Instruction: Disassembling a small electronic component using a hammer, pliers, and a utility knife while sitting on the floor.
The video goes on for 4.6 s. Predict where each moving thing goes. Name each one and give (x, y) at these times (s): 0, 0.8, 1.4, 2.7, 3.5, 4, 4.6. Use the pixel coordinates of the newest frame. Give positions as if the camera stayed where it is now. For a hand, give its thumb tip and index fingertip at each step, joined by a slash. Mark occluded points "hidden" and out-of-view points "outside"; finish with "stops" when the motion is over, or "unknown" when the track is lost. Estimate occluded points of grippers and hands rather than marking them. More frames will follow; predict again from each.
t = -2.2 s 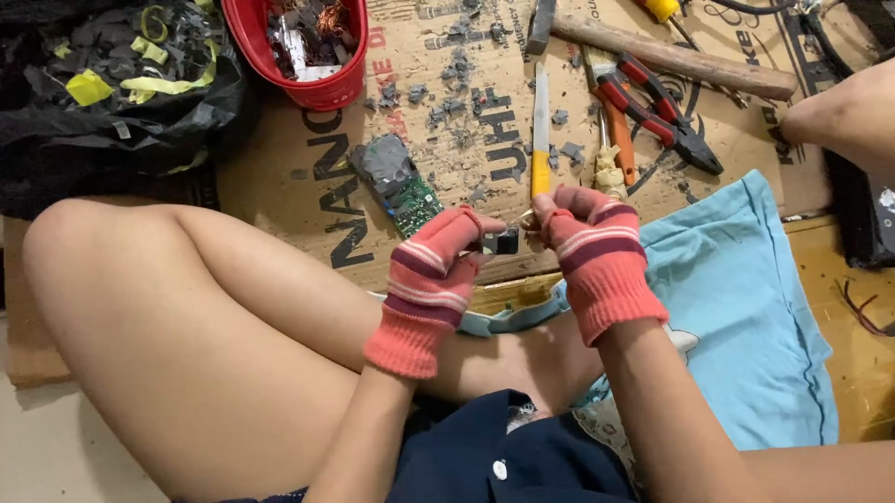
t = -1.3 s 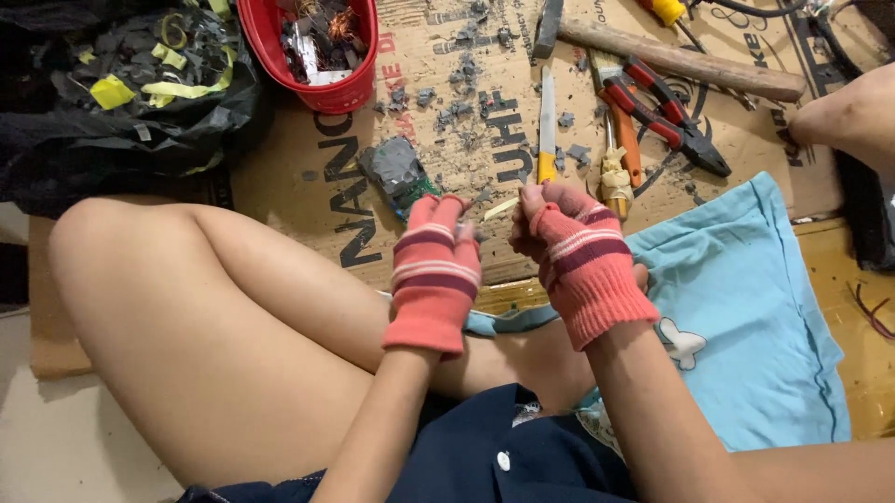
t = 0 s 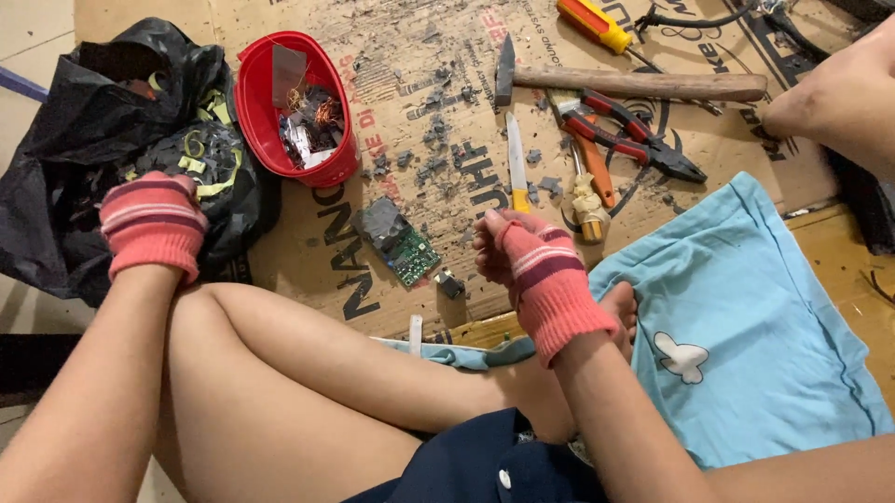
small black transformer: (449, 285) (449, 285) (436, 234) (408, 241) (425, 226) (406, 235) (409, 235)
pale yellow tape strip: (250, 203) (177, 193) hidden hidden hidden hidden hidden
left hand: (145, 183)/(138, 175) (201, 188)/(194, 189) (393, 249)/(403, 243) (395, 228)/(404, 223) (416, 231)/(412, 210) (393, 225)/(396, 218) (435, 249)/(406, 218)
right hand: (489, 213)/(484, 221) (457, 287)/(467, 268) (432, 239)/(438, 231) (411, 235)/(422, 223) (453, 229)/(441, 243) (468, 229)/(459, 232) (468, 227)/(460, 223)

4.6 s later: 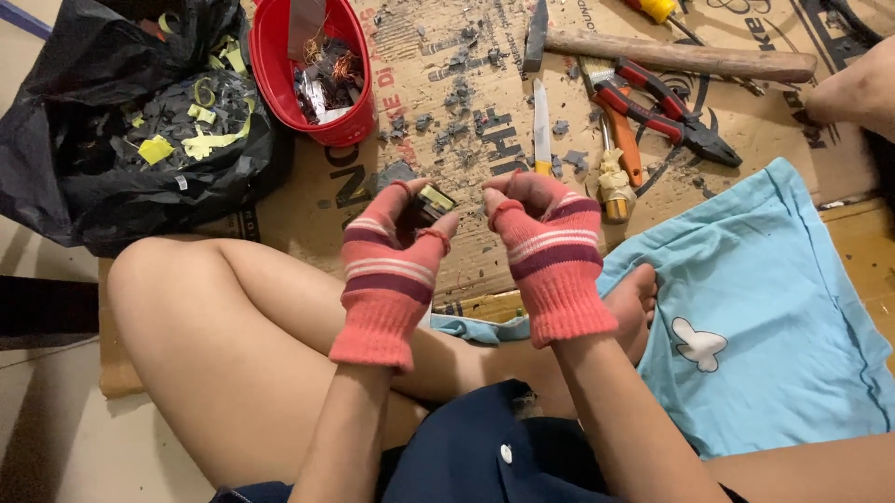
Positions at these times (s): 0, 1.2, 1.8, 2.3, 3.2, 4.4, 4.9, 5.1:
small black transformer: (432, 203) (442, 217) (440, 217) (440, 231) (450, 235) (414, 197) (431, 218) (435, 223)
pale yellow tape strip: hidden (448, 206) (446, 213) (444, 230) (470, 220) hidden (442, 251) (445, 253)
left hand: (457, 220)/(426, 186) (434, 226)/(446, 213) (428, 188)/(427, 208) (428, 200)/(433, 227) (436, 208)/(443, 241) (398, 194)/(406, 164) (411, 209)/(413, 189) (425, 217)/(422, 189)
right hand: (492, 198)/(484, 194) (457, 213)/(459, 200) (462, 213)/(456, 208) (466, 245)/(465, 255) (486, 209)/(482, 215) (467, 223)/(465, 232) (453, 256)/(454, 273) (454, 254)/(458, 271)

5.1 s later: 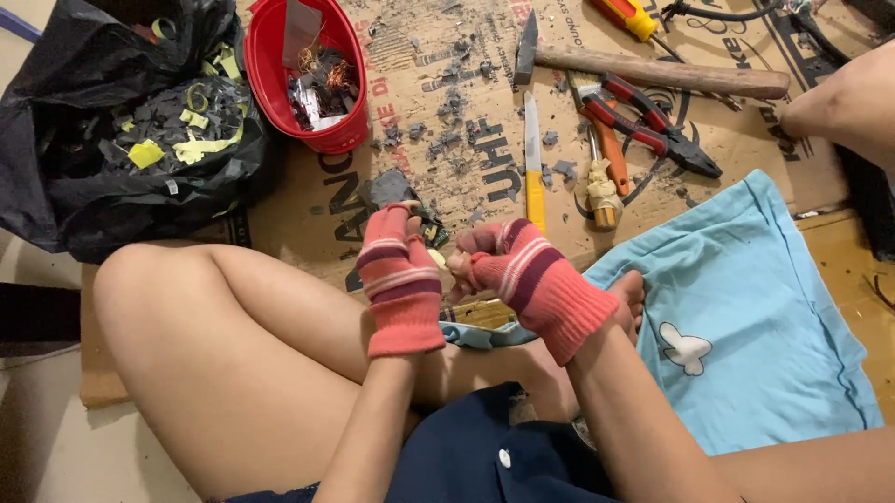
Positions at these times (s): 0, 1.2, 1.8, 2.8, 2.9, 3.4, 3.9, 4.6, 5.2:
small black transformer: (427, 229) (455, 217) (455, 217) (455, 217) (455, 217) (463, 201) (507, 200) (453, 199) (455, 210)
pale yellow tape strip: (436, 258) (352, 162) (215, 144) hidden hidden hidden hidden hidden hidden
left hand: (416, 223)/(413, 195) (367, 188)/(356, 183) (174, 111)/(164, 102) (174, 91)/(144, 79) (212, 115)/(184, 104) (483, 215)/(465, 200) (479, 193)/(502, 212) (435, 195)/(443, 184) (433, 205)/(456, 207)
right hand: (446, 259)/(450, 275) (443, 222)/(446, 222) (470, 217)/(468, 222) (509, 237)/(510, 235) (509, 238)/(508, 237) (526, 227)/(511, 227) (540, 194)/(528, 195) (529, 211)/(517, 222) (523, 198)/(551, 192)

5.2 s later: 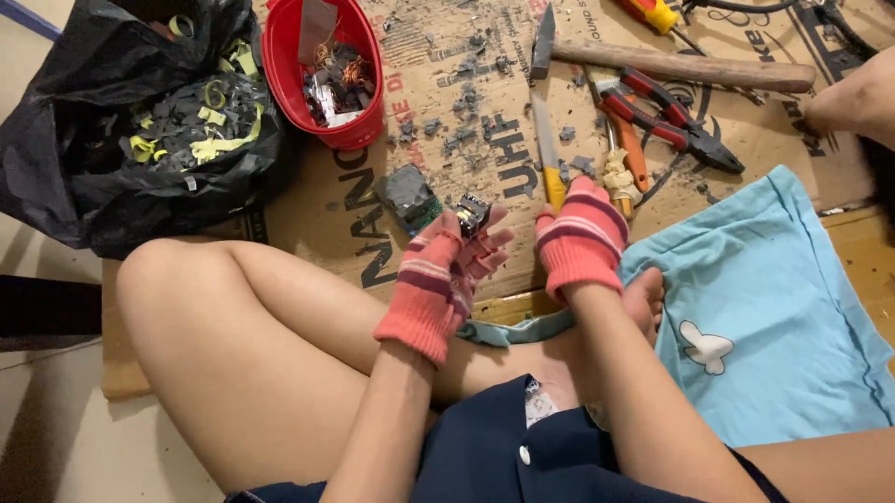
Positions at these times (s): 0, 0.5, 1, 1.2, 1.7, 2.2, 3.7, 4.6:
small black transformer: (471, 214) (411, 187) (419, 197) (424, 193) (425, 204) (435, 190) (421, 206) (407, 188)
yellow-handled knife: (550, 165) (511, 158) (426, 196) (426, 197) (429, 202) (455, 233) (446, 192) (425, 203)
left hand: (448, 208)/(470, 210) (380, 178)/(413, 188) (404, 197)/(399, 191) (408, 223)/(416, 214) (407, 212)/(408, 194) (417, 194)/(414, 185) (420, 204)/(406, 188) (391, 191)/(386, 182)
right hand: (537, 201)/(564, 195) (476, 225)/(473, 194) (448, 216)/(447, 169) (449, 218)/(438, 176) (446, 221)/(439, 193) (456, 199)/(455, 182) (459, 209)/(458, 188) (444, 223)/(430, 194)

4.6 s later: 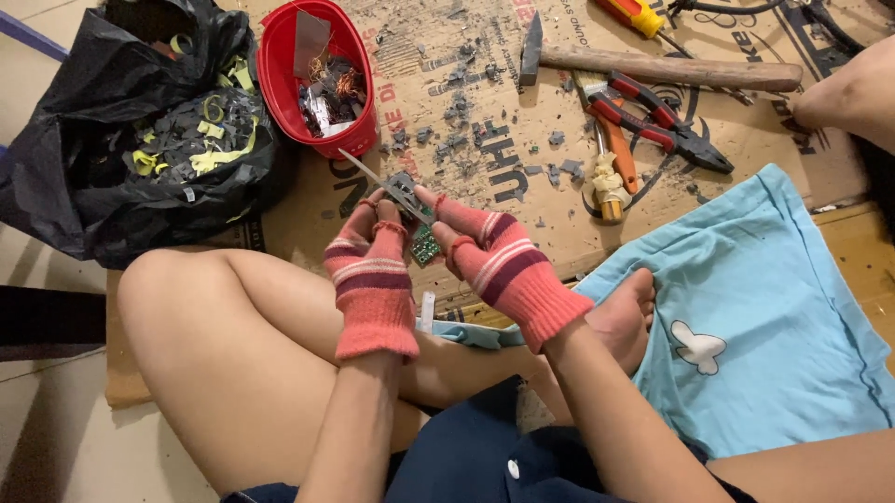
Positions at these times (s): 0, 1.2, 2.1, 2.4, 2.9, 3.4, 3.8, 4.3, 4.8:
small black transformer: (401, 196) (405, 202) (412, 208) (407, 216) (399, 212) (336, 211) (374, 215) (399, 202) (396, 201)
yellow-handled knife: (415, 211) (415, 202) (412, 205) (410, 209) (419, 211) (484, 197) (464, 184) (412, 208) (408, 207)
left hand: (386, 199)/(382, 190) (397, 203)/(386, 186) (398, 203)/(386, 187) (403, 210)/(383, 190) (420, 224)/(389, 196) (347, 220)/(338, 202) (351, 206)/(364, 190) (384, 205)/(386, 175) (377, 204)/(383, 171)
right hand: (437, 230)/(423, 201) (430, 224)/(424, 190) (429, 225)/(422, 190) (429, 227)/(422, 197) (441, 220)/(425, 197) (482, 175)/(459, 184) (473, 189)/(462, 179) (431, 216)/(407, 179) (429, 220)/(409, 179)

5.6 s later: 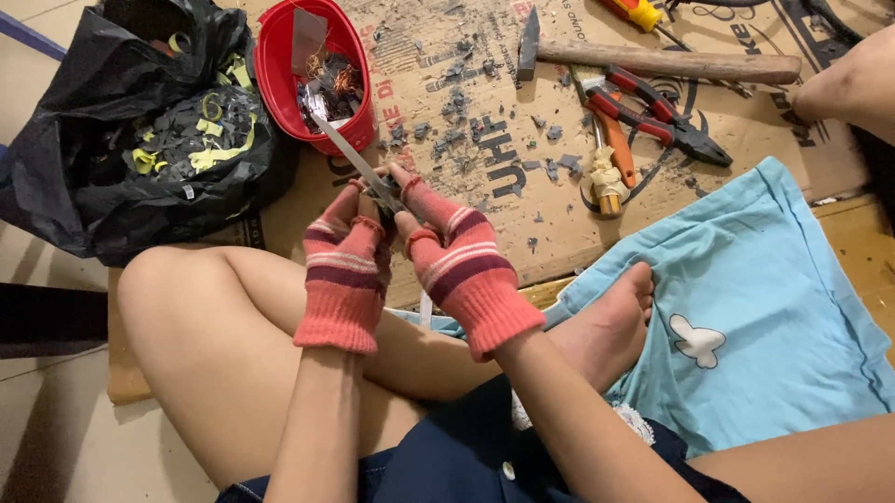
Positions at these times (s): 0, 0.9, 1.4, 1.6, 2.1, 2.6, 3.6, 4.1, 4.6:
small black transformer: (383, 197) (384, 206) (397, 191) (393, 190) (397, 185) (383, 196) (398, 191) (390, 181) (388, 179)
yellow-handled knife: (386, 194) (467, 145) (407, 204) (394, 203) (394, 192) (399, 194) (413, 172) (396, 183) (390, 186)
left hand: (375, 205)/(380, 185) (369, 202)/(380, 179) (371, 194)/(369, 160) (374, 198)/(365, 160) (385, 199)/(376, 163) (358, 181)/(369, 174) (422, 203)/(398, 167) (358, 164)/(407, 152) (362, 162)/(399, 142)
right hand: (400, 215)/(393, 168) (472, 171)/(470, 143) (417, 203)/(408, 159) (420, 215)/(404, 164) (413, 213)/(404, 161) (421, 211)/(400, 167) (436, 191)/(420, 181) (428, 219)/(389, 161) (405, 206)/(389, 158)

